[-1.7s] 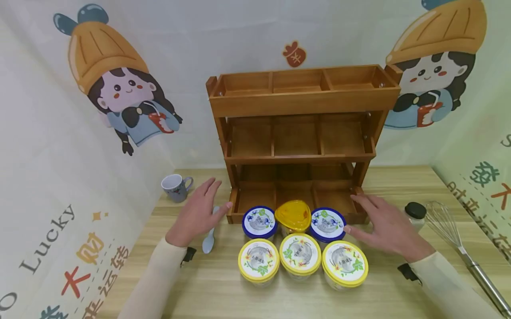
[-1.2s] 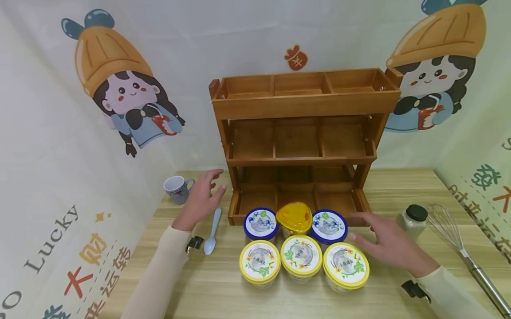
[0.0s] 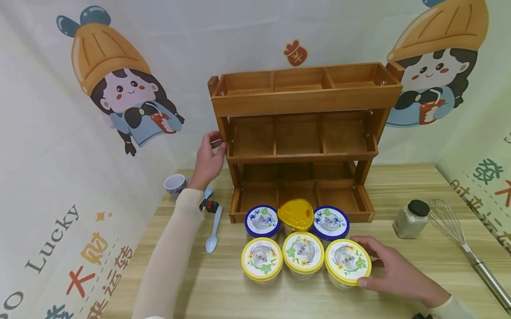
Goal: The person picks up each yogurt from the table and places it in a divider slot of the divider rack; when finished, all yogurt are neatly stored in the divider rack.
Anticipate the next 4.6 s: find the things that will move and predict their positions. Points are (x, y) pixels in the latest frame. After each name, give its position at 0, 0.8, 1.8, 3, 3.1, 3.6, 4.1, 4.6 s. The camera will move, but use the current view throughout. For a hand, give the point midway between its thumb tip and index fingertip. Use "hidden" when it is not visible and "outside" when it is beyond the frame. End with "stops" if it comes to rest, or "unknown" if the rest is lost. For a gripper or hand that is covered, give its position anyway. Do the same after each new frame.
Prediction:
yogurt cup with yellow-rimmed lid: (347, 264) (354, 261) (364, 202) (336, 192) stops
right hand: (338, 251) (344, 248) (353, 196) (328, 188) (328, 188) (330, 187) (336, 190) (332, 205)

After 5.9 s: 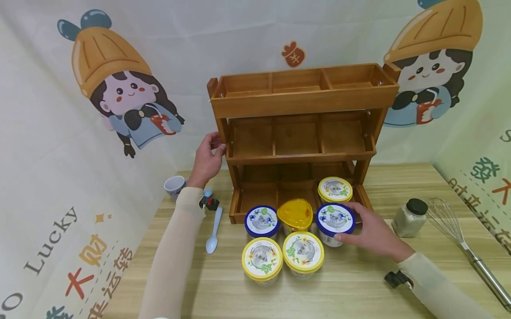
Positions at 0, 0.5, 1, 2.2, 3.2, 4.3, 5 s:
yogurt cup with blue-rimmed lid: (335, 222) (345, 208) (333, 190) (296, 182) (289, 188) (294, 194) (294, 194)
right hand: (327, 215) (336, 202) (325, 185) (290, 180) (285, 182) (290, 190) (282, 206)

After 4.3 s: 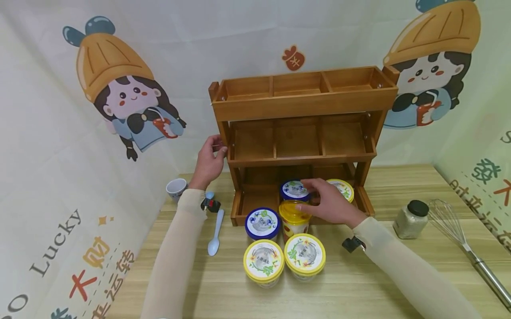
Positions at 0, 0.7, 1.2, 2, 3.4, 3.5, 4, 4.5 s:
yogurt cup with translucent yellow lid: (294, 215) (294, 217) (294, 219) (296, 214) (271, 187) (268, 186) (259, 186) (256, 188)
right hand: (291, 192) (283, 208) (284, 213) (285, 208) (262, 182) (259, 183) (251, 184) (248, 184)

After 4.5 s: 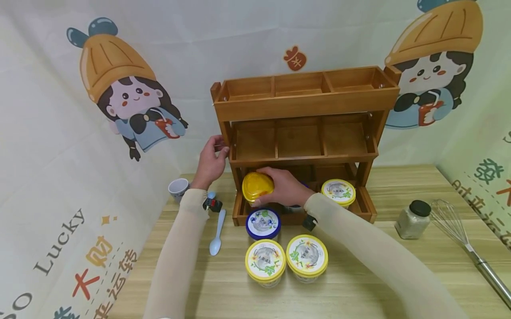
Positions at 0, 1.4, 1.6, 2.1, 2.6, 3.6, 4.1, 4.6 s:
yogurt cup with yellow-rimmed lid: (307, 258) (307, 258) (307, 258) (307, 258) (307, 258) (307, 258) (307, 257) (309, 245)
right hand: (250, 184) (259, 189) (264, 189) (274, 199) (289, 209) (300, 236) (299, 246) (301, 235)

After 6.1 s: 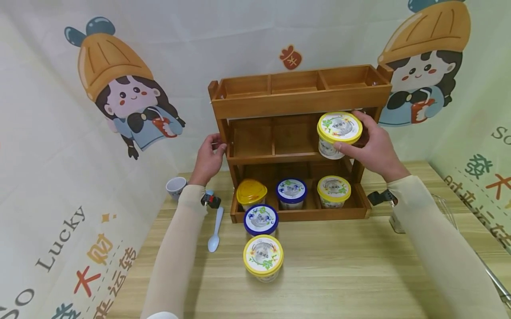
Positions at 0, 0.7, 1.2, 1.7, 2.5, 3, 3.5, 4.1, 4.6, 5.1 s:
yogurt cup with yellow-rimmed lid: (263, 257) (263, 257) (263, 257) (263, 257) (263, 257) (263, 257) (263, 257) (262, 260) (271, 246) (281, 213)
right hand: (331, 130) (330, 132) (332, 136) (344, 140) (311, 194) (283, 222) (267, 240) (259, 248) (268, 236) (278, 208)

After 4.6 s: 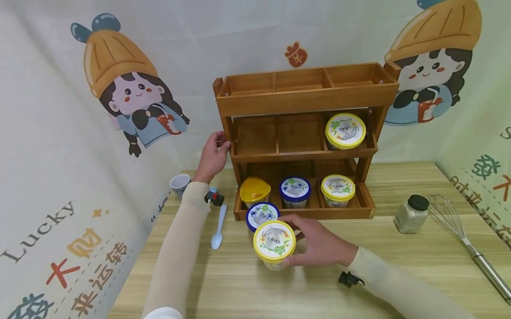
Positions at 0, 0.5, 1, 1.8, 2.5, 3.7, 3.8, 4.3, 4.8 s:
yogurt cup with yellow-rimmed lid: (274, 244) (285, 211) (291, 172) (298, 138) (293, 134) stops
right hand: (271, 234) (282, 207) (289, 171) (295, 142) (290, 137) (287, 176) (283, 179) (269, 195) (263, 207)

